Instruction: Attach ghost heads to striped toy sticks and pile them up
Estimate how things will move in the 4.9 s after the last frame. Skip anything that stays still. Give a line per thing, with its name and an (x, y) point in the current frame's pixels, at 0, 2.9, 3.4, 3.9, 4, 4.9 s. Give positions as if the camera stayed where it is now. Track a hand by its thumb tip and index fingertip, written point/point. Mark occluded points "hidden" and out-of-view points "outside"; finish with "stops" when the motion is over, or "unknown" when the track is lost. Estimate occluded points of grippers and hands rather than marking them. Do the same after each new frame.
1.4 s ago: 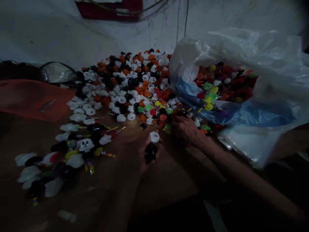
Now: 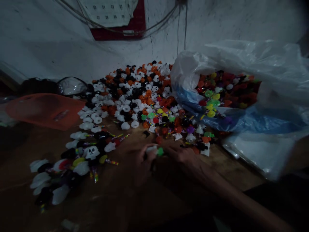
white ghost head: (152, 151) (120, 165) stops
striped stick with green top: (160, 151) (124, 156) stops
left hand: (152, 147)/(153, 146) (73, 123)/(72, 123) unknown

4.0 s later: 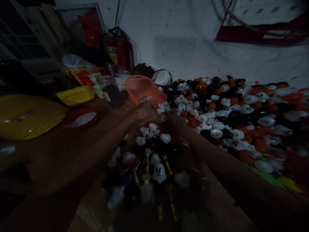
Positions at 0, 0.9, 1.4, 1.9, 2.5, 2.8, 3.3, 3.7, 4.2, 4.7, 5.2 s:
white ghost head: hidden hidden outside outside outside outside outside outside outside (205, 212) (174, 176)
striped stick with orange top: hidden hidden hidden hidden hidden hidden hidden outside outside (200, 205) (192, 193)
white ghost head: hidden hidden outside outside (252, 228) outside (261, 227) (254, 219) outside (228, 181) outside
white ghost head: hidden outside outside outside (229, 231) outside (231, 225) (226, 219) outside (201, 193) outside
left hand: (155, 111)/(156, 111) outside outside outside outside outside/(257, 231) (261, 225)/(252, 226) (262, 230)/(237, 205) outside/(269, 228) (246, 204)/(215, 170) outside

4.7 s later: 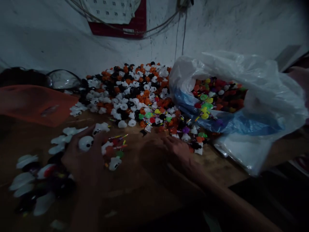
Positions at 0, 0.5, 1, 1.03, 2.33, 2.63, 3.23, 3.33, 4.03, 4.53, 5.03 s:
white ghost head: (121, 153) (91, 150) stops
striped stick with orange top: (111, 151) (102, 150) stops
white ghost head: (102, 128) (142, 134) (143, 136) (144, 137) (101, 134) (109, 134) hidden hidden hidden hidden hidden
white ghost head: (86, 143) (128, 140) (130, 143) (131, 143) (92, 143) (124, 137) (125, 143) (126, 145) (139, 154) (127, 154) (138, 158)
orange pumpkin head: hidden hidden hidden hidden hidden hidden (136, 145) (138, 146) (142, 137) (129, 138) (142, 142)
striped stick with green top: hidden hidden hidden hidden hidden hidden hidden hidden (146, 110) (136, 122) (150, 134)
left hand: (110, 132)/(100, 128) (139, 135)/(137, 133) (141, 138)/(140, 134) (142, 139)/(142, 134) (104, 135)/(100, 136) (121, 130)/(130, 131) (120, 135)/(125, 134) (122, 134)/(126, 135) (140, 139)/(142, 137) (126, 138)/(132, 138) (141, 142)/(143, 141)
right hand: (165, 147)/(161, 143) (164, 129)/(161, 128) (161, 130)/(159, 127) (161, 131)/(159, 128) (146, 125)/(145, 124) (142, 123)/(142, 123) (142, 154)/(137, 140) (142, 154)/(137, 139) (147, 145)/(145, 140) (140, 124)/(141, 124) (159, 136)/(156, 134)

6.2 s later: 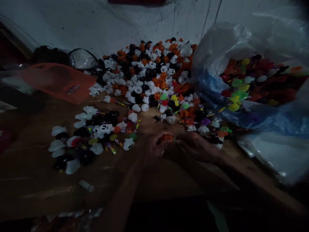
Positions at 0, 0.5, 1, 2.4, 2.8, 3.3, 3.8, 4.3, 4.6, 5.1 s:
white ghost head: (156, 148) (157, 150) (163, 152) (143, 133) (143, 135) (137, 134) (95, 134) hidden hidden hidden
striped stick with green top: (185, 106) (185, 106) (185, 106) (147, 136) (142, 142) (134, 132) (85, 124) stops
left hand: (172, 140)/(173, 136) (166, 133)/(166, 144) (170, 137)/(172, 135) (138, 121)/(143, 122) (137, 123)/(143, 128) (127, 121)/(134, 124) (139, 106)/(135, 101) (119, 103)/(119, 99) (103, 121)/(105, 115) (144, 117)/(142, 111)
right hand: (178, 142)/(180, 148) (182, 144)/(176, 140) (179, 139)/(181, 147) (162, 135)/(161, 131) (155, 147)/(149, 138) (145, 145)/(141, 133) (182, 123)/(180, 121) (177, 119)/(173, 117) (171, 127)/(167, 121) (166, 136)/(161, 127)

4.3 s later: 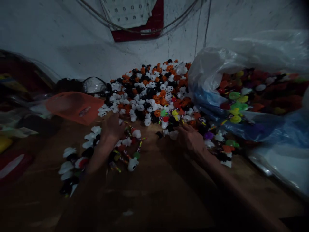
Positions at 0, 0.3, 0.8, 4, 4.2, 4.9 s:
left hand: (125, 122)/(125, 119) (111, 141)/(112, 135) (148, 134)/(146, 128) (144, 158)/(142, 147) (132, 156)/(136, 146) (154, 128)/(162, 131)
right hand: (180, 135)/(176, 132) (176, 143)/(171, 136) (171, 153)/(166, 143) (166, 151)/(165, 145) (161, 154)/(162, 148) (171, 124)/(172, 112)

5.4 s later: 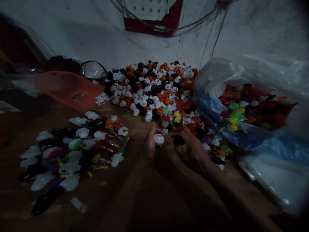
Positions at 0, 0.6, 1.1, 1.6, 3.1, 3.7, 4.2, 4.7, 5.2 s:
white ghost head: (159, 139) (165, 143) hidden hidden hidden hidden hidden hidden hidden
striped stick with black top: (178, 140) (172, 145) (175, 153) hidden hidden hidden hidden hidden hidden
white ghost head: hidden hidden (151, 116) (151, 116) (164, 143) (131, 129) hidden hidden hidden
striped stick with red top: (167, 118) (167, 118) (167, 118) (167, 118) (168, 143) (140, 129) hidden hidden hidden
white ghost head: hidden hidden hidden hidden (140, 120) (140, 120) (145, 123) (150, 125) (150, 132)
left hand: (154, 126)/(163, 135) (163, 131)/(168, 141) (173, 140)/(175, 148) unknown
right hand: (177, 142)/(174, 141) (177, 147)/(175, 147) (180, 159)/(173, 154) (176, 125)/(176, 126) (171, 146)/(171, 145) (170, 144)/(170, 141) (180, 146)/(179, 148) unknown

